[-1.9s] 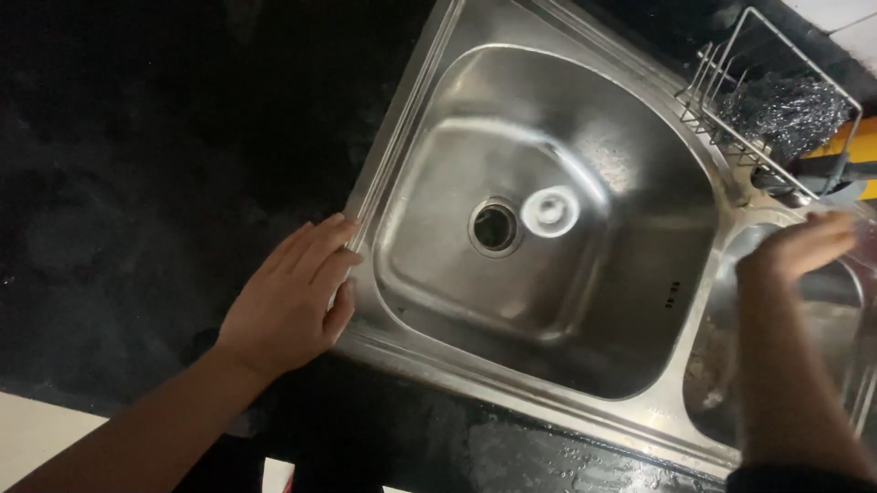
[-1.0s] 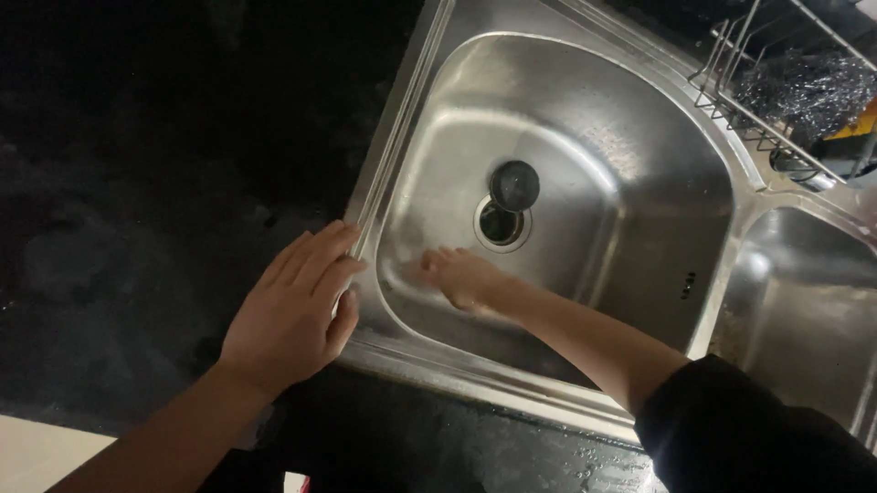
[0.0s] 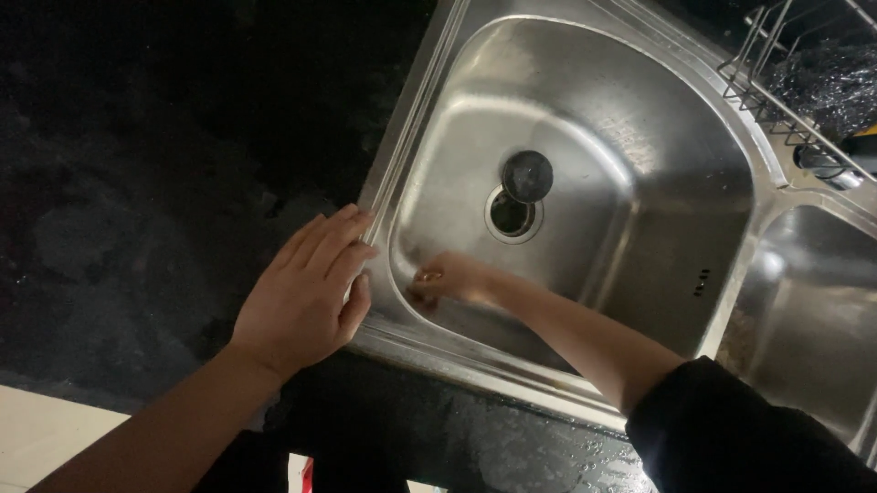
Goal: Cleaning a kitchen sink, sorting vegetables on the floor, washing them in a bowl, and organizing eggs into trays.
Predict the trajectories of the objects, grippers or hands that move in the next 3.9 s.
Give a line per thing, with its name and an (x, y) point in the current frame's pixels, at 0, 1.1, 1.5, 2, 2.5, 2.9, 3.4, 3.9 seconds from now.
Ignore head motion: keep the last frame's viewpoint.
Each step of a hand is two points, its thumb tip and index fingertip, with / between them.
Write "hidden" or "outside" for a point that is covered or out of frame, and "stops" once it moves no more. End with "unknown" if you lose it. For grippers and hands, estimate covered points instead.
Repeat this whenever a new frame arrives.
round metal sink strainer: (526, 177) (526, 177) (519, 172) (525, 184) (508, 207) (508, 206) (505, 222) (505, 222)
left hand: (365, 277)/(375, 253) (361, 276)/(370, 255) (360, 276)/(370, 254) (357, 275)/(366, 258) (357, 278)/(364, 260) (358, 276)/(364, 256) (353, 289)/(358, 252) (97, 396)/(82, 368)
right hand: (412, 286)/(416, 292) (527, 230)/(525, 230) (513, 187)/(559, 148) (504, 196)/(538, 175) (489, 255)/(507, 214) (477, 244)/(500, 210) (490, 273)/(498, 261) outside

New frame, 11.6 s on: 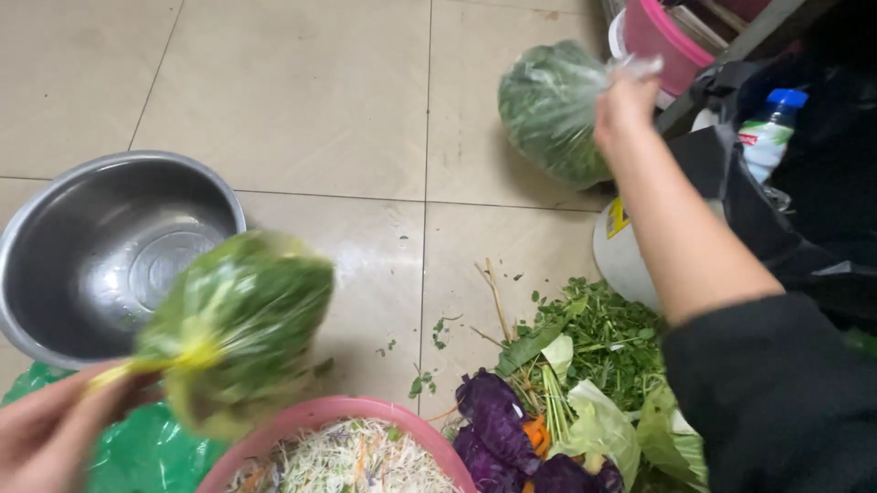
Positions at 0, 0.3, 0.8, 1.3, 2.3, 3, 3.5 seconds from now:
clear plastic bag of herbs: (559, 114) (558, 132) stops
yellow plastic bag of greens: (240, 329) (351, 289) (456, 204) (388, 193) stops
stainless steel bowl: (121, 257) (121, 257) (121, 257) (121, 257) (370, 183) (319, 197) (319, 197)
empty green plastic bag: (130, 445) (130, 445) (130, 445) (130, 445) (130, 445) (110, 455) (130, 171)
left hand: (148, 357)/(173, 351) (335, 338)/(343, 326) (176, 472)/(202, 433) outside outside outside outside
right hand: (618, 78)/(637, 67) (390, 342)/(393, 254) (519, 191)/(503, 184) (306, 321)/(318, 315) (437, 231)/(444, 228) (175, 437)/(172, 430) (226, 146)/(222, 94)

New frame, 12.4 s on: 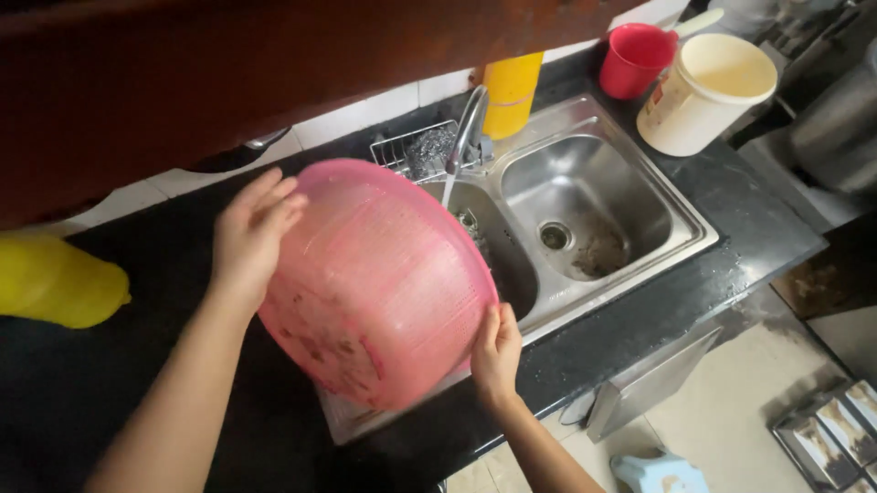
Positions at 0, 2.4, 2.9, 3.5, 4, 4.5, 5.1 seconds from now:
large pink plastic colander: (373, 285) (583, 196) (583, 196) hidden hidden hidden hidden
right hand: (496, 306)/(481, 321) outside outside outside outside outside outside

